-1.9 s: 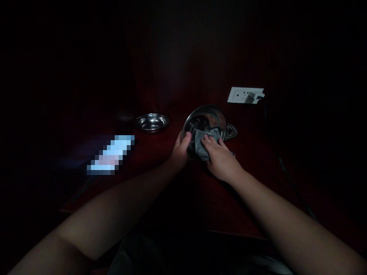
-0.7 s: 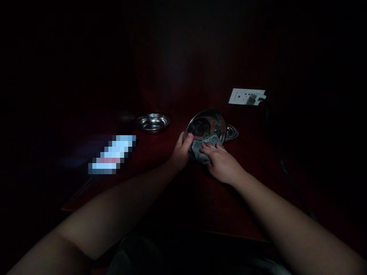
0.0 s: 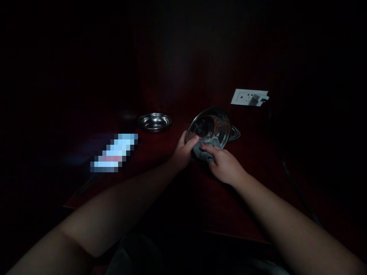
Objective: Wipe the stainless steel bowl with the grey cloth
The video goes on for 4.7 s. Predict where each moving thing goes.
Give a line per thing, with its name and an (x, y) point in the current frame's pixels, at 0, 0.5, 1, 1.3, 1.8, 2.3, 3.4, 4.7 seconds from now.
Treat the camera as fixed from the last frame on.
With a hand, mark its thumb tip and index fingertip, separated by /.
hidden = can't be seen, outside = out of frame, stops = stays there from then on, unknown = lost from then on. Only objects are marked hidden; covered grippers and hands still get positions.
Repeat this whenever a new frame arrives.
large stainless steel bowl: (209, 132) (207, 129) (210, 132) (211, 133) (218, 138) (216, 138) (210, 133) (205, 131)
grey cloth: (205, 148) (203, 146) (200, 150) (211, 138) (212, 142) (217, 133) (202, 147) (200, 154)
left hand: (199, 137)/(198, 133) (201, 143)/(200, 135) (195, 134)/(206, 139) (202, 143)/(205, 134) (207, 145)/(210, 133) (206, 144)/(208, 132) (194, 135)/(204, 132) (192, 133)/(194, 131)
right hand: (211, 162)/(199, 147) (214, 163)/(198, 144) (210, 166)/(192, 144) (215, 156)/(205, 134) (213, 160)/(203, 133) (218, 154)/(212, 128) (213, 164)/(195, 140) (206, 164)/(194, 149)

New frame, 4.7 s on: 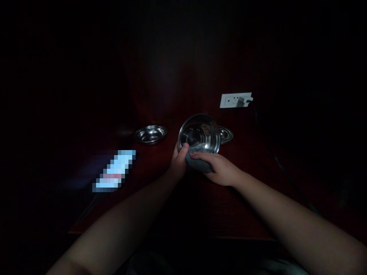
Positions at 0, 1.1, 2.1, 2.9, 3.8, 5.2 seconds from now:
large stainless steel bowl: (199, 138) (201, 140) (202, 142) (205, 147) (207, 147) (200, 140)
grey cloth: (198, 160) (199, 160) (197, 160) (207, 144) (202, 145) (195, 157)
left hand: (187, 142)/(189, 139) (190, 147)/(193, 143) (188, 146)/(191, 142) (193, 147)/(196, 139) (195, 147)/(198, 140) (189, 144)/(190, 141)
right hand: (205, 170)/(191, 157) (205, 169)/(189, 161) (205, 169)/(187, 160) (214, 158)/(203, 141) (213, 164)/(194, 144) (204, 173)/(185, 153)

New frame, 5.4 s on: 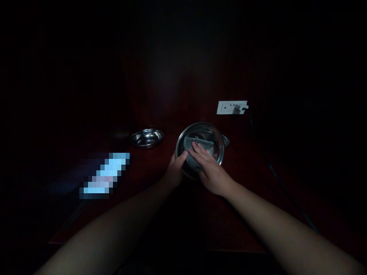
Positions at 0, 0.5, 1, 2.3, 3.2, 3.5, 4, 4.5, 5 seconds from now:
grey cloth: (197, 151) (193, 161) (195, 154) (196, 150) (192, 160) stops
right hand: (205, 172)/(189, 149) (205, 176)/(185, 156) (206, 173)/(188, 152) (196, 170)/(189, 155) (197, 175)/(186, 168) stops

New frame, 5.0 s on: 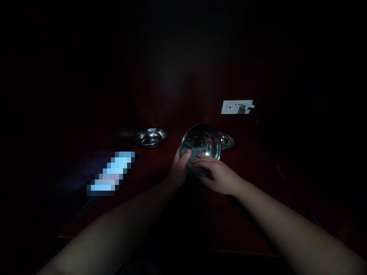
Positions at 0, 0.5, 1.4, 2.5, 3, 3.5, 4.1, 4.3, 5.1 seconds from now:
grey cloth: (196, 160) (198, 155) (198, 155) (196, 165) (198, 162) (198, 165) (196, 167) (196, 167) (204, 152)
left hand: (190, 150)/(192, 147) (198, 156)/(194, 144) (198, 158)/(195, 144) (193, 154)/(192, 147) (191, 154)/(191, 148) (191, 154)/(192, 148) stops
right hand: (199, 177)/(190, 168) (206, 172)/(193, 151) (210, 170)/(196, 149) (206, 177)/(187, 162) (206, 172)/(195, 165) (205, 173)/(194, 169) (204, 176)/(188, 167) (203, 177)/(186, 164) (208, 169)/(198, 153)

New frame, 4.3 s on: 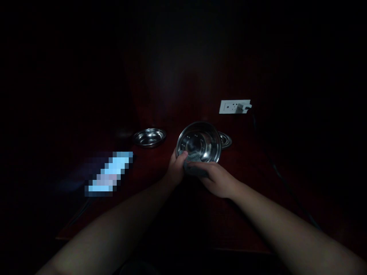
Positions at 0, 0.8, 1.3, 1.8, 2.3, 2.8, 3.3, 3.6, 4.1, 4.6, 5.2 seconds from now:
large stainless steel bowl: (198, 146) (199, 147) (198, 145) (199, 147) (199, 147) (208, 159) (204, 155) (207, 160) (206, 155) (206, 157) (196, 147)
grey cloth: (194, 167) (203, 151) (195, 166) (198, 160) (199, 156) (200, 155) (196, 168) (199, 169) (197, 161) (209, 146) (195, 163)
left hand: (188, 151)/(189, 146) (189, 151)/(189, 144) (187, 150)/(188, 145) (189, 151)/(191, 147) (189, 151)/(191, 145) (196, 157)/(202, 153) (194, 155)/(197, 152) (196, 158)/(200, 154) (193, 154)/(197, 157) (195, 159)/(200, 152) (185, 151)/(188, 147)
right hand: (201, 177)/(184, 164) (206, 168)/(197, 153) (201, 176)/(186, 164) (204, 169)/(194, 165) (207, 168)/(196, 154) (209, 169)/(194, 157) (205, 175)/(193, 175) (205, 174)/(201, 177) (209, 176)/(189, 163) (215, 161)/(204, 147) (205, 171)/(192, 164)

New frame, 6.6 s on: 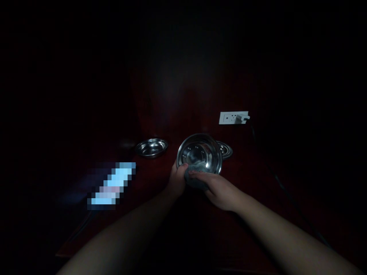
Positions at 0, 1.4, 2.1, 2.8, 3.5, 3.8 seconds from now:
large stainless steel bowl: (199, 158) (200, 158) (201, 160) (198, 158) (201, 160) (207, 164)
left hand: (187, 163)/(188, 161) (190, 163)/(191, 157) (190, 163)/(193, 159) (188, 162)/(190, 158) (189, 160)/(193, 158) (190, 162)/(200, 164)
right hand: (208, 189)/(188, 176) (206, 181)/(197, 175) (204, 190)/(187, 174) (205, 186)/(194, 175) (203, 191)/(187, 176) (206, 191)/(187, 168)

